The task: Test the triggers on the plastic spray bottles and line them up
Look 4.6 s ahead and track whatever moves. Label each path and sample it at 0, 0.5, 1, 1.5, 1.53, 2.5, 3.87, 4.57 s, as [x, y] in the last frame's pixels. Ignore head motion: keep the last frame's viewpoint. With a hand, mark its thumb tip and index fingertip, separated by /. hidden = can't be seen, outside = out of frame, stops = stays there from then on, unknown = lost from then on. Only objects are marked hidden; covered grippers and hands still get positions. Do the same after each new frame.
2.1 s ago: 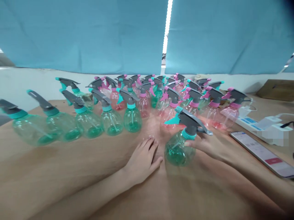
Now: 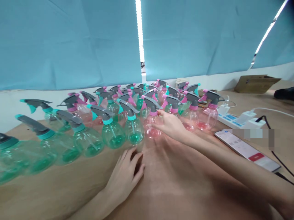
pink spray bottle: [154, 120] [163, 141] [189, 201] [177, 168] [176, 167] hidden [161, 149] [162, 150]
left hand: [141, 164]/[143, 154] [149, 168]/[146, 148] unknown
right hand: [151, 124]/[156, 112] [158, 143]/[159, 128] [163, 167]/[169, 152] [166, 142]/[167, 140] [168, 141]/[169, 142] unknown

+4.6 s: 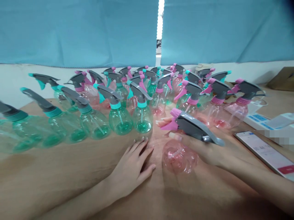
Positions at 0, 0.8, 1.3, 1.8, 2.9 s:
right hand: [175, 135]/[175, 135] [177, 139]/[184, 142] [179, 140]/[186, 142] [179, 141]/[182, 145] [185, 138]/[193, 143]

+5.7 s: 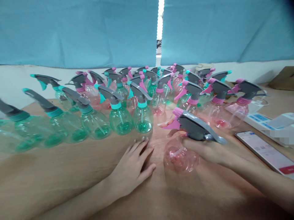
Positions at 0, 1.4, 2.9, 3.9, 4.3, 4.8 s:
right hand: [181, 138]/[181, 139] [178, 139]/[174, 138] [178, 138]/[178, 141] [184, 137]/[199, 139] [185, 136]/[195, 140] [184, 133]/[182, 133]

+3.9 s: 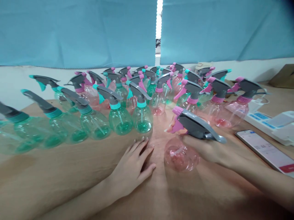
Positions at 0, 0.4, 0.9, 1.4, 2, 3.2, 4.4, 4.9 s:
right hand: [184, 137]/[199, 139] [185, 136]/[194, 140] [183, 132]/[182, 133] [183, 134]/[183, 136] [184, 135]/[185, 138] [185, 133]/[193, 139] [179, 132]/[187, 139] [173, 130]/[172, 129]

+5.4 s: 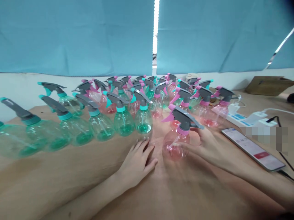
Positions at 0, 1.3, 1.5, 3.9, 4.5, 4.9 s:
darker pink spray bottle: [183, 106] [183, 106] [183, 106] [164, 157] [173, 134] [173, 135]
left hand: [156, 159]/[155, 145] [163, 156]/[163, 145] [173, 152]/[173, 141] [174, 187]/[164, 145] [155, 165]/[153, 146] [154, 164]/[153, 146]

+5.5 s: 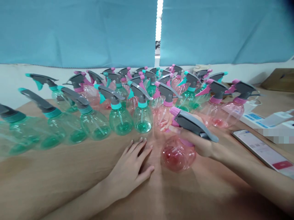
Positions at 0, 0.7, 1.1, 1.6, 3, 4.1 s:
right hand: [170, 129]/[178, 135] [169, 125]/[170, 127] [169, 127]/[173, 131] [169, 127]/[171, 128] [171, 127]/[181, 135] [169, 127]/[172, 129]

